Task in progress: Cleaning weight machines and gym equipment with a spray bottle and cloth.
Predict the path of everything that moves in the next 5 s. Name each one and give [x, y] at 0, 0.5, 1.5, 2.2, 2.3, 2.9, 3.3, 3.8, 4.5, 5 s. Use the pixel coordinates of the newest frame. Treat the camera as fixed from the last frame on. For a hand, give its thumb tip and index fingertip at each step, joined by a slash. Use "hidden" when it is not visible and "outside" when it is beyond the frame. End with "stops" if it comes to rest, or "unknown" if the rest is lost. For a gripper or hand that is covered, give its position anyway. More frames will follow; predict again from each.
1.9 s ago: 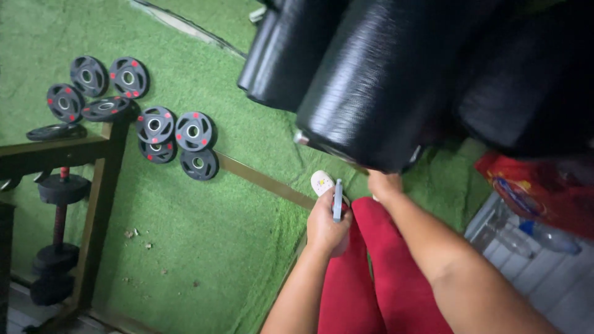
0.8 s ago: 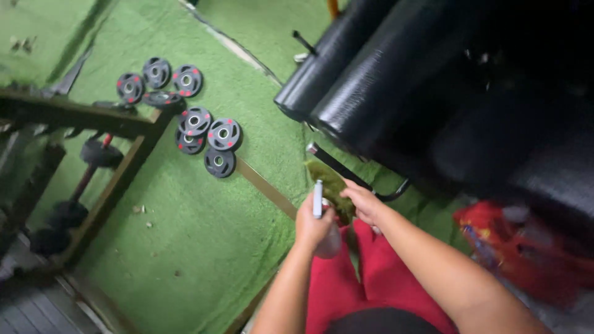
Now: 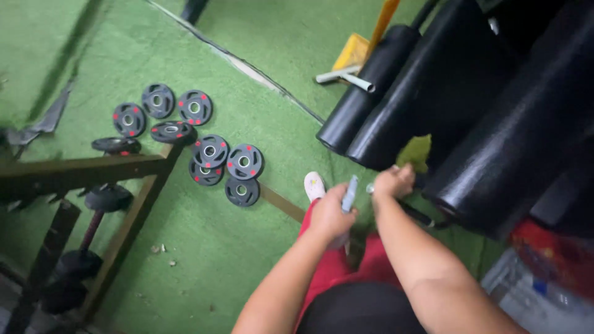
grey spray bottle: [343, 215] [316, 181] [346, 115] [312, 58] [298, 48] [341, 57] [410, 39] [421, 34] outside outside
olive green cloth: [414, 155] [341, 155] [411, 58] [383, 148] [387, 131] [397, 148] [462, 58] hidden hidden [446, 35]
left hand: [356, 213]/[350, 187] [331, 174]/[329, 152] [360, 105]/[359, 83] [327, 64]/[346, 47] [314, 52]/[335, 37] [355, 65]/[368, 61] [424, 49]/[442, 42] [442, 44]/[451, 44] outside outside
right hand: [396, 169]/[408, 165] [349, 161]/[342, 148] [420, 61]/[417, 55] [373, 158]/[392, 162] [376, 142]/[397, 143] [387, 153]/[396, 158] [453, 63]/[474, 68] [441, 132]/[452, 143] [507, 74]/[510, 87] [427, 53]/[450, 52]

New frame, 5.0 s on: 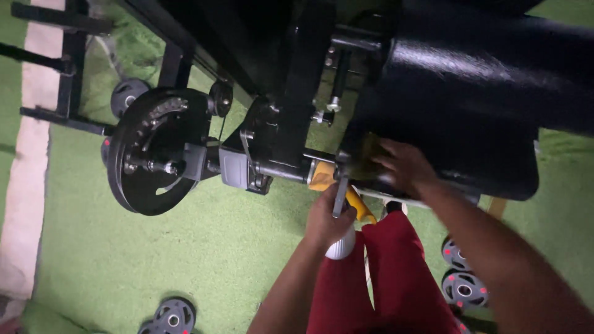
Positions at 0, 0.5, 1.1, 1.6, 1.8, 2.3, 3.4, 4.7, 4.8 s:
grey spray bottle: [340, 226] [325, 237] [368, 252] [391, 298] [370, 304] [290, 278] [205, 225] [193, 140] [196, 136]
olive green cloth: [368, 158] [338, 157] [425, 174] [527, 187] [506, 162] [293, 173] [293, 101] [351, 79] [348, 60]
left hand: [352, 209]/[346, 185] [335, 222]/[328, 195] [380, 235]/[369, 208] [399, 275]/[386, 248] [379, 282]/[364, 259] [301, 258]/[281, 226] [222, 217]/[225, 172] [220, 131]/[242, 85] [222, 129]/[241, 83]
right hand: [392, 170]/[386, 150] [340, 174]/[337, 153] [444, 187]/[429, 185] [536, 198]/[521, 189] [521, 177]/[518, 157] [318, 191]/[309, 171] [294, 122]/[299, 85] [348, 83]/[347, 68] [360, 49]/[353, 43]

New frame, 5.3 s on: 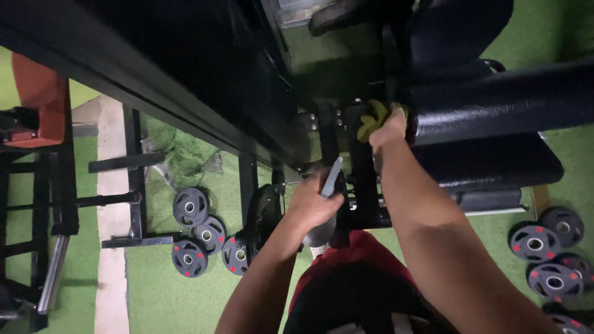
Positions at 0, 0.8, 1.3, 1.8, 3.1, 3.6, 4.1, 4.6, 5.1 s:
grey spray bottle: [323, 208] [319, 216] [299, 239] [304, 245] [298, 286] [301, 276] [299, 251] [307, 247] [304, 259]
olive green cloth: [376, 120] [365, 143] [355, 146] [352, 158] [370, 242] [351, 257] [331, 193] [334, 169] [334, 191]
left hand: [340, 196]/[335, 169] [334, 202]/[326, 178] [312, 226]/[306, 199] [317, 234]/[309, 211] [315, 276]/[317, 247] [316, 265]/[315, 243] [311, 238]/[304, 212] [314, 227]/[311, 209] [312, 239]/[305, 217]
right hand: [392, 101]/[380, 98] [364, 141]/[369, 113] [348, 162]/[347, 159] [366, 183]/[351, 169] [384, 259]/[374, 240] [360, 257]/[357, 231] [328, 187]/[321, 180] [346, 169]/[331, 162] [346, 179]/[337, 181]

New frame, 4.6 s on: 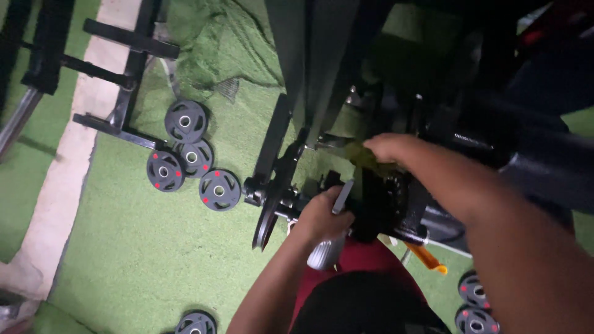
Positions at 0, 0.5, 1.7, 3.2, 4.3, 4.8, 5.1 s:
grey spray bottle: [331, 232] [322, 242] [287, 302] [318, 277] outside outside outside
olive green cloth: [366, 157] [357, 179] [354, 240] hidden outside outside outside
left hand: [349, 217]/[349, 194] [342, 228]/[340, 200] [311, 302]/[318, 277] [330, 270]/[340, 251] outside outside outside
right hand: [379, 163]/[365, 148] [377, 173]/[364, 170] [353, 239]/[378, 230] [363, 184]/[362, 175] outside outside outside

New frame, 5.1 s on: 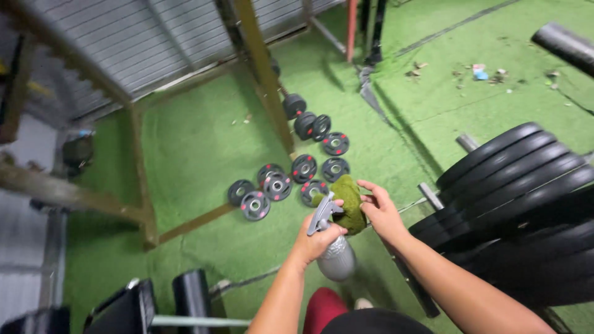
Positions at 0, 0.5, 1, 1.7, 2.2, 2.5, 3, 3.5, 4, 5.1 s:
grey spray bottle: [332, 244] [321, 145] [318, 86] [377, 9] outside outside outside outside outside outside
olive green cloth: [345, 203] [354, 147] [346, 67] outside outside outside outside outside outside outside
left hand: [340, 233]/[340, 206] [333, 135]/[345, 119] [328, 75]/[336, 63] outside outside outside outside outside outside outside
right hand: [363, 209]/[358, 186] [360, 143]/[356, 135] [355, 55]/[345, 53] outside outside outside outside outside outside outside

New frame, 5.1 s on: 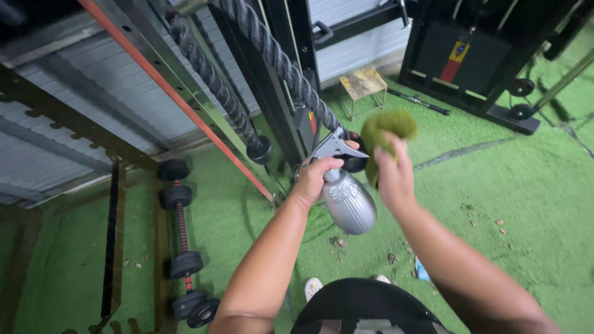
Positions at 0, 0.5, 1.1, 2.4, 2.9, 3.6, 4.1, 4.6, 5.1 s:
grey spray bottle: [345, 188] [335, 192] [324, 182] [337, 171] [333, 179] [315, 173] [205, 114] [199, 114] [212, 116]
olive green cloth: [386, 139] [368, 172] [372, 158] [381, 151] [368, 161] [362, 148] [258, 12] [219, 37] outside
black triceps rope attachment: [269, 70] [266, 70] [264, 67] [266, 64] [274, 69] [256, 72] [220, 62] [240, 75] [250, 75]
left hand: [335, 163]/[354, 143] [333, 169]/[352, 145] [331, 166]/[349, 144] [334, 151]/[348, 123] [341, 163]/[354, 133] [317, 159]/[317, 124] [200, 98]/[141, 33] [198, 90]/[166, 16] [218, 88]/[187, 20]
right hand: [377, 154]/[378, 136] [374, 152]/[352, 152] [377, 133]/[354, 138] [382, 151]/[383, 135] [389, 127]/[354, 137] [352, 158]/[357, 143] [260, 45]/outside [233, 57]/[208, 23] [198, 9]/[159, 1]

